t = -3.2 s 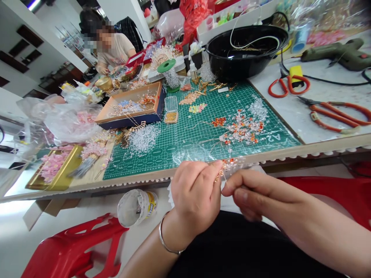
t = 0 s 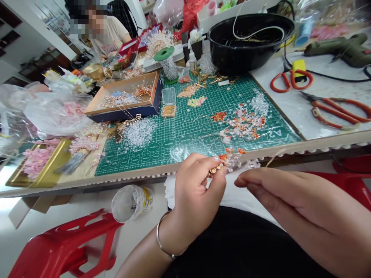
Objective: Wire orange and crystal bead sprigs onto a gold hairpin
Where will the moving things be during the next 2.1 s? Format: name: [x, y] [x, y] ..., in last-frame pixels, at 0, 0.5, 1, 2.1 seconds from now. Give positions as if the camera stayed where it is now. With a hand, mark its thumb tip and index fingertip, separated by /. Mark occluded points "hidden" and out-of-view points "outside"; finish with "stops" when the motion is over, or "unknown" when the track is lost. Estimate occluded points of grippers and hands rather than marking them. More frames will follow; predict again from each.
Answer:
gold hairpin with orange and crystal bead sprigs: [221, 165] [218, 160] [205, 148] [218, 154]
left hand: [221, 166]/[226, 171] [216, 161]/[222, 160] [202, 150]/[208, 150] [210, 155]/[218, 152]

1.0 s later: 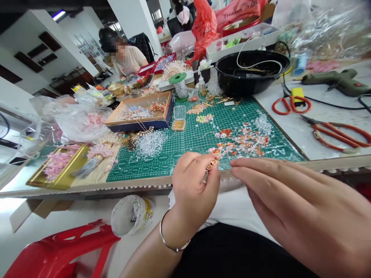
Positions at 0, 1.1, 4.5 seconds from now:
gold hairpin with orange and crystal bead sprigs: [215, 161] [227, 167] hidden
left hand: [212, 163]/[218, 164] [219, 168]/[226, 166] unknown
right hand: [249, 183]/[232, 176] [228, 167]/[247, 180] unknown

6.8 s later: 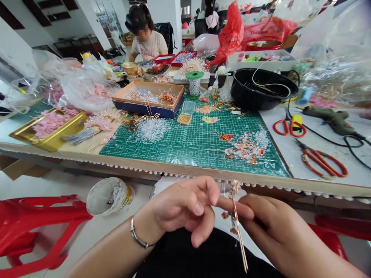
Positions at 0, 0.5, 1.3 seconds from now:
gold hairpin with orange and crystal bead sprigs: [235, 207] [232, 208] [227, 200]
left hand: [200, 218]/[211, 207] [213, 202]/[220, 189] [231, 192]/[227, 207]
right hand: [238, 211]/[248, 229] [235, 208]/[246, 227] [235, 196]/[234, 205]

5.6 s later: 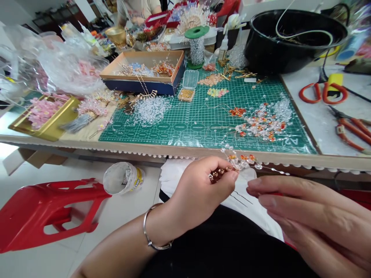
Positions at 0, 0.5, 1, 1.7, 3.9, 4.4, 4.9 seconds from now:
gold hairpin with orange and crystal bead sprigs: [230, 169] [226, 164] [224, 161] [223, 166] [219, 163] [217, 160] [223, 165]
left hand: [239, 173]/[237, 179] [237, 163]/[229, 168] [232, 160]/[224, 167] [235, 160]/[225, 171] [224, 154]/[220, 164] [222, 150]/[219, 162] [233, 155]/[226, 168]
right hand: [278, 215]/[259, 206] [260, 183]/[263, 200] [263, 196]/[258, 198] [263, 185]/[274, 220] unknown

